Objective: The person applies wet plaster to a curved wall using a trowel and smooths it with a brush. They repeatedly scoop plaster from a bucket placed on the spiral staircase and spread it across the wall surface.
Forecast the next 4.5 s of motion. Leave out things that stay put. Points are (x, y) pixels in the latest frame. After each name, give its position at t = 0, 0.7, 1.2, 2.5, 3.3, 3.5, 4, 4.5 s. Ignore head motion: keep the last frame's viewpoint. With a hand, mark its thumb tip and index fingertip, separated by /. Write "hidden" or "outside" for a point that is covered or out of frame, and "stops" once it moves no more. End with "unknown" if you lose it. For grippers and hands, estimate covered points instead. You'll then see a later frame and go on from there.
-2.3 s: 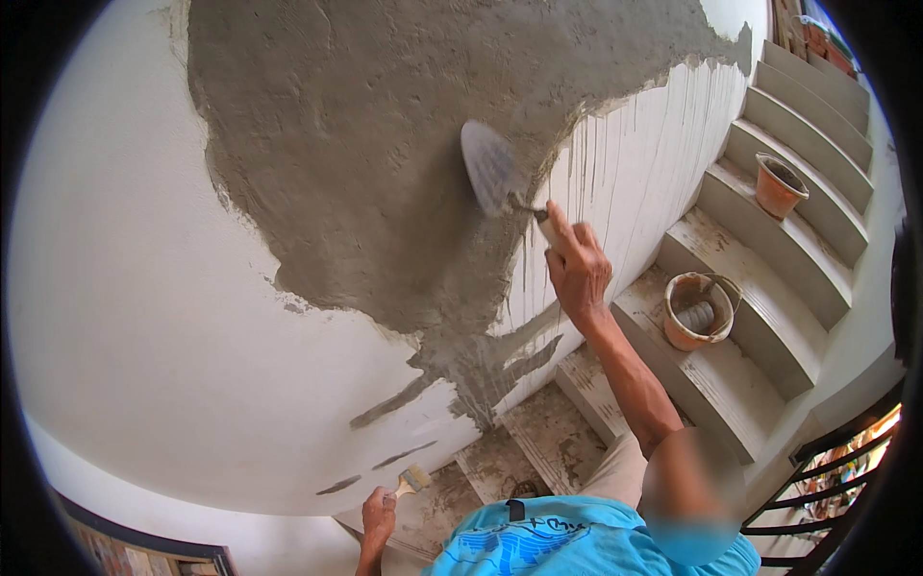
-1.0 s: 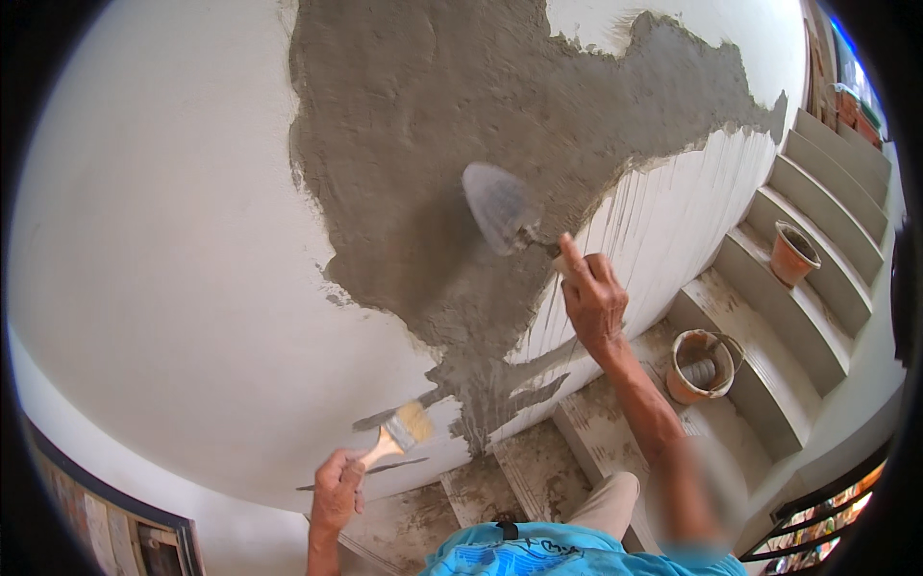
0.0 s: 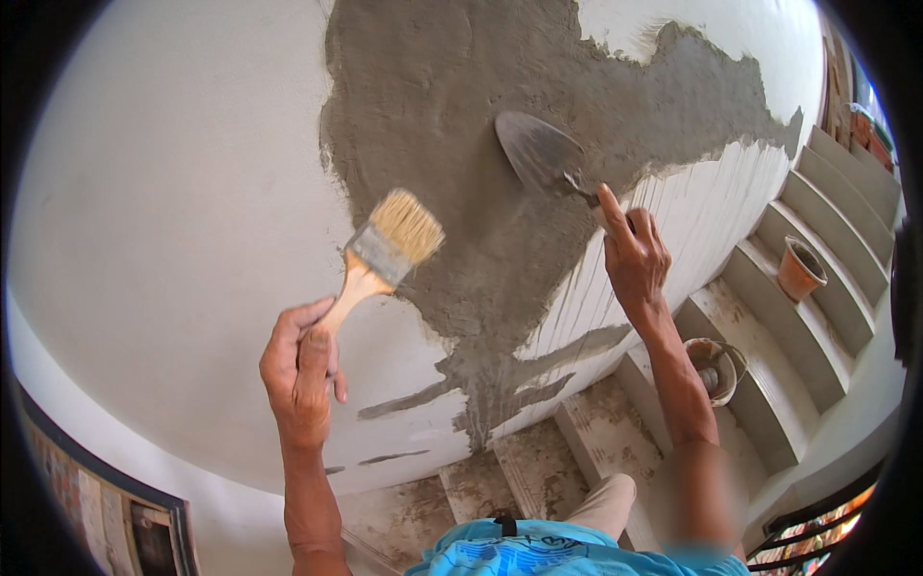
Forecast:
pointed metal trowel: (548, 161) (575, 183) (545, 156) (551, 150) (523, 120) (504, 134) (489, 111) (530, 192)
wooden-handled paintbrush: (378, 255) (427, 107) (319, 356) (329, 362) (343, 300) (324, 317) (302, 327) (375, 106)
left hand: (320, 321)/(334, 305) (376, 177)/(385, 155) (286, 407)/(294, 393) (295, 412)/(303, 398) (297, 368)/(307, 348) (283, 380)/(293, 360) (267, 391)/(276, 373) (288, 182)/(312, 159)
right hand: (618, 227)/(605, 187) (622, 267)/(619, 218) (612, 224)/(593, 185) (622, 212)/(596, 175) (608, 195)/(581, 152) (589, 199)/(557, 160) (579, 183)/(546, 144) (595, 258)/(584, 220)

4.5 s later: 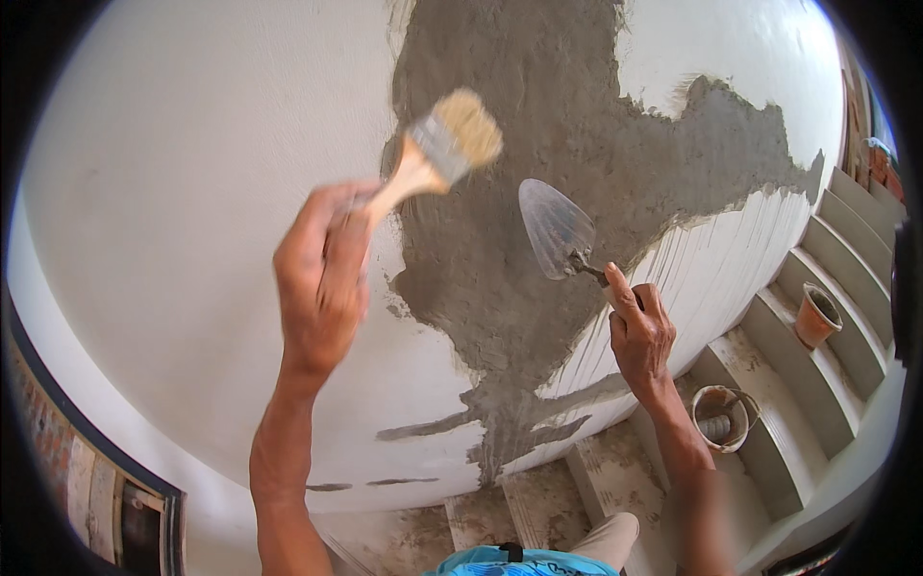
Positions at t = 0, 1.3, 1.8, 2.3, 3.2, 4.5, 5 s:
pointed metal trowel: (562, 239) (568, 203) (536, 149) (567, 170) (511, 171) (547, 202) (558, 190)
wooden-handled paintbrush: (436, 153) (415, 149) (420, 194) (452, 226) (363, 352) (356, 391) (357, 399)
left hand: (352, 213)/(374, 193) (364, 220)/(376, 201) (378, 259)/(395, 238) (415, 275)/(424, 258) (323, 408)/(334, 390) (316, 441)/(329, 424) (317, 448)/(330, 431)
right hand: (618, 304)/(610, 267) (625, 297)/(619, 242) (627, 231)/(596, 180) (640, 255)/(620, 204) (611, 239)/(568, 200) (635, 256)/(596, 220) (648, 246)/(608, 210)

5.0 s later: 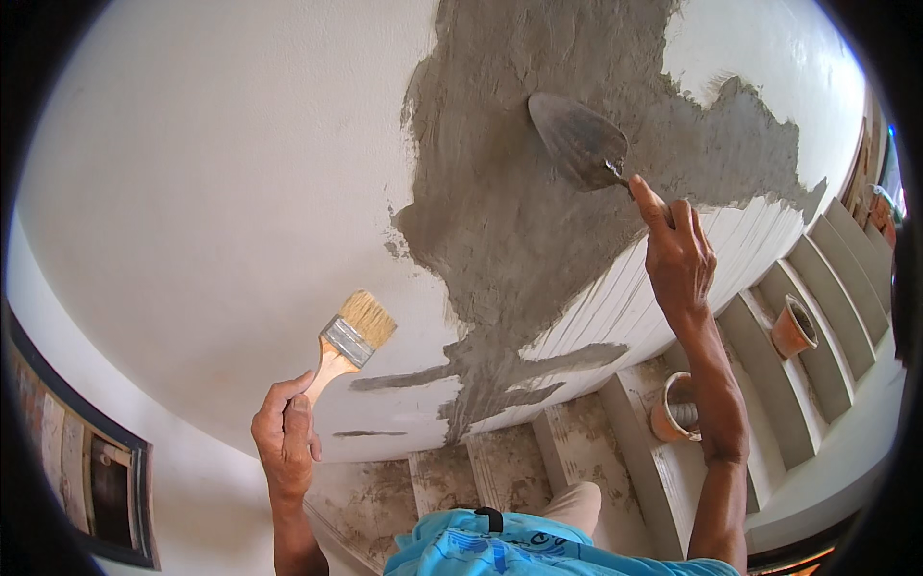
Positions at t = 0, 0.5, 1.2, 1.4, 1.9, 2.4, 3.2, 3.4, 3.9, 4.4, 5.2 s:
pointed metal trowel: (586, 150) (584, 152) (605, 81) (602, 85) (613, 87) (619, 75) (651, 147) (651, 131) (620, 98) (626, 109) (576, 88)
wooden-handled paintbrush: (346, 343) (352, 339) (362, 335) (357, 340) (367, 328) (359, 297) (552, 22) (549, 80) (406, 165) (375, 210) (293, 252)
left hand: (299, 397)/(314, 378) (306, 391)/(319, 374) (311, 390)/(326, 373) (309, 392)/(324, 375) (314, 382)/(329, 364) (297, 363)/(315, 340) (512, 78)/(520, 51) (505, 138)/(514, 110) (350, 256)/(361, 217) (318, 301)/(328, 264) (251, 348)/(256, 310)
right hand: (664, 223)/(636, 179) (664, 223)/(636, 178) (680, 174)/(660, 122) (678, 172)/(655, 121) (688, 173)/(664, 123) (696, 169)/(669, 114) (696, 241)/(693, 184) (695, 232)/(693, 174) (695, 184)/(672, 131) (693, 194)/(674, 140) (653, 176)/(630, 127)

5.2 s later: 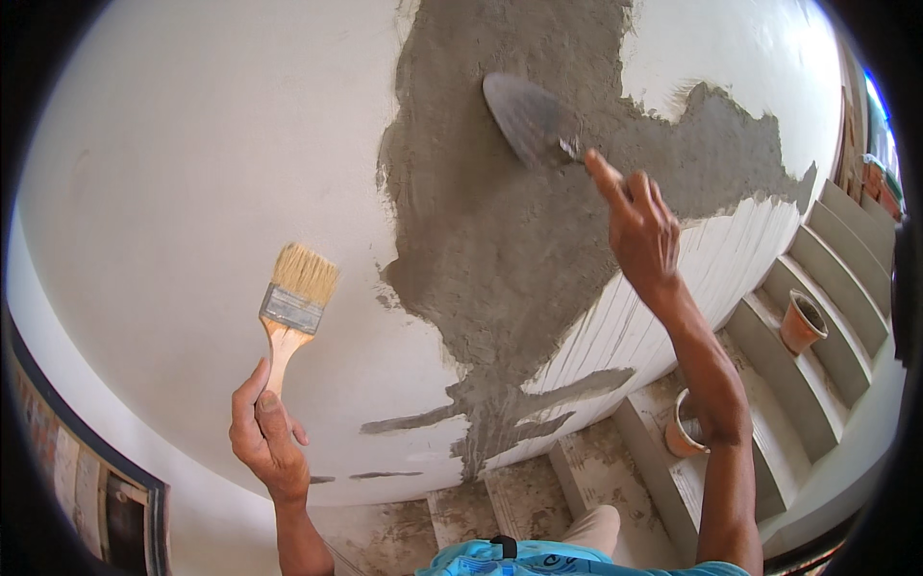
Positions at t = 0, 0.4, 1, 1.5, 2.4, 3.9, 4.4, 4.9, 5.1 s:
pointed metal trowel: (538, 128) (541, 130) (543, 88) (544, 45) (620, 139) (502, 123) (514, 36) (520, 29) (477, 98)
wooden-handled paintbrush: (291, 310) (284, 310) (285, 314) (284, 314) (481, 15) (365, 516) (368, 526) (370, 516) (370, 525)
left hand: (260, 394)/(262, 361) (253, 398)/(255, 364) (257, 397)/(261, 364) (258, 396)/(261, 365) (439, 53)/(445, 46) (349, 516)/(348, 520) (353, 527)/(346, 523) (357, 519)/(354, 522) (358, 526)/(354, 528)
right hand: (625, 202)/(592, 159) (627, 205)/(595, 162) (634, 163)/(597, 120) (635, 126)/(601, 76) (671, 236)/(667, 178) (604, 170)/(562, 135) (609, 93)/(569, 54) (617, 94)/(576, 51) (592, 140)/(543, 110)

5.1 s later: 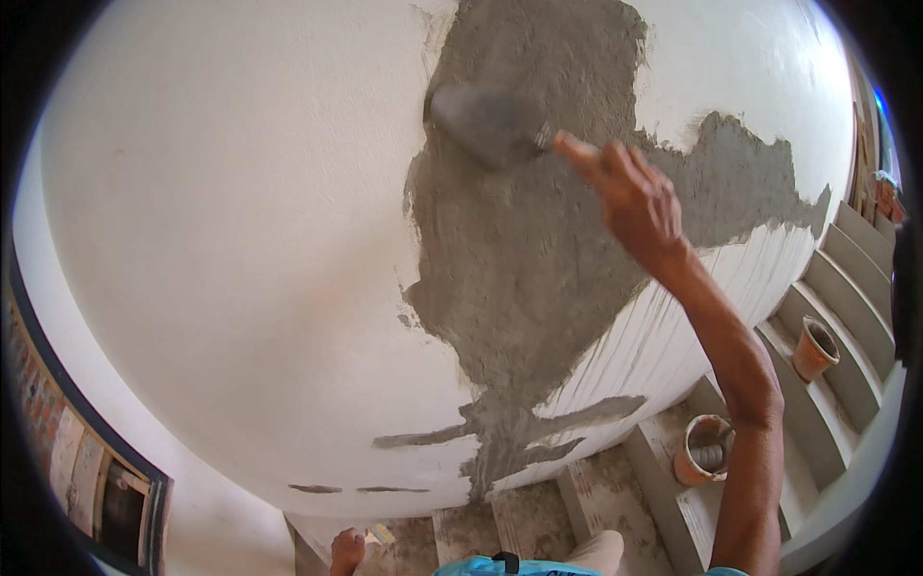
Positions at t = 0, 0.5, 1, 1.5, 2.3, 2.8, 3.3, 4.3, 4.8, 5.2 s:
pointed metal trowel: (502, 130) (513, 109) (552, 103) (542, 102) (538, 195) (524, 190) (586, 262) (531, 147) (528, 138) (499, 226)
wooden-handled paintbrush: (375, 536) (381, 530) (377, 530) (380, 524) (385, 529) (373, 386) (478, 131) (431, 391) (362, 501) (366, 506)
left hand: (362, 536)/(358, 537) (367, 530)/(364, 531) (363, 532)/(360, 534) (366, 526)/(363, 528) (365, 530)/(367, 533) (315, 420)/(332, 409) (430, 181)/(444, 160) (401, 414)/(409, 408) (342, 511)/(346, 506) (346, 513)/(348, 508)
right hand: (610, 172)/(564, 143) (618, 156)/(572, 124) (649, 159)/(609, 124) (639, 160)/(603, 125) (640, 224)/(600, 204) (621, 225)/(583, 202) (653, 317)/(634, 278) (621, 198)/(585, 161) (625, 191)/(590, 157) (609, 256)/(568, 235)

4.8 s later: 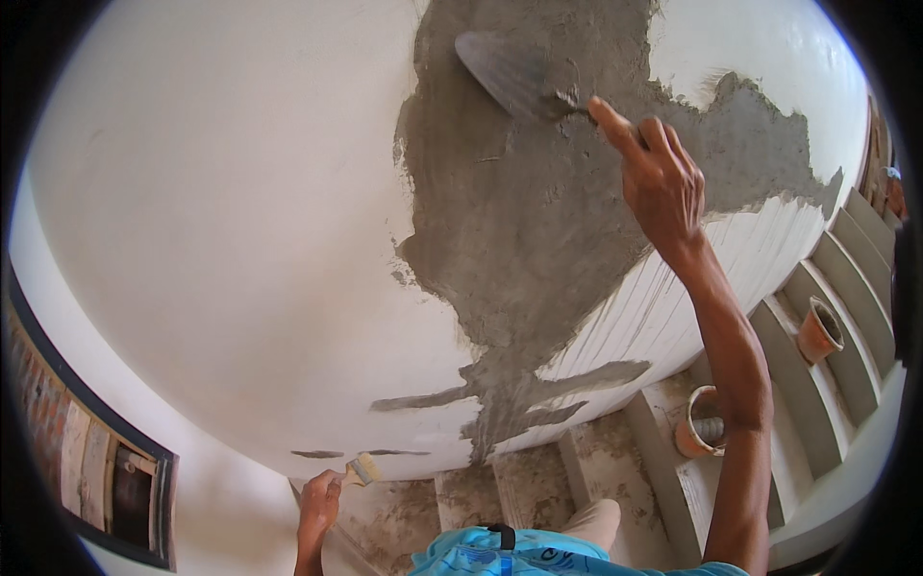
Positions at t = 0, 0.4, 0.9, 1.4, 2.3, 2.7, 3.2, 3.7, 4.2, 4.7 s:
pointed metal trowel: (526, 84) (495, 178) (504, 191) (489, 168) (554, 47) (535, 187) (547, 193) (643, 131) (638, 196) (550, 113)
wooden-handled paintbrush: (358, 471) (362, 476) (367, 475) (369, 478) (379, 468) (374, 476) (379, 477) (473, 212) (497, 186) (391, 439)
left hand: (338, 482)/(342, 476) (342, 484)/(345, 478) (347, 485)/(350, 482) (348, 487)/(352, 482) (355, 479)/(360, 477) (351, 484)/(356, 482) (356, 485)/(363, 483) (402, 264)/(426, 246) (463, 236)/(470, 217) (362, 453)/(370, 447)
right hand: (634, 145)/(596, 104) (614, 213)/(571, 188) (610, 212)/(569, 189) (596, 201)/(549, 175) (663, 106)/(620, 64) (648, 195)/(597, 184) (636, 232)/(602, 208) (687, 226)/(688, 169) (680, 284)/(680, 228) (642, 171)/(612, 131)

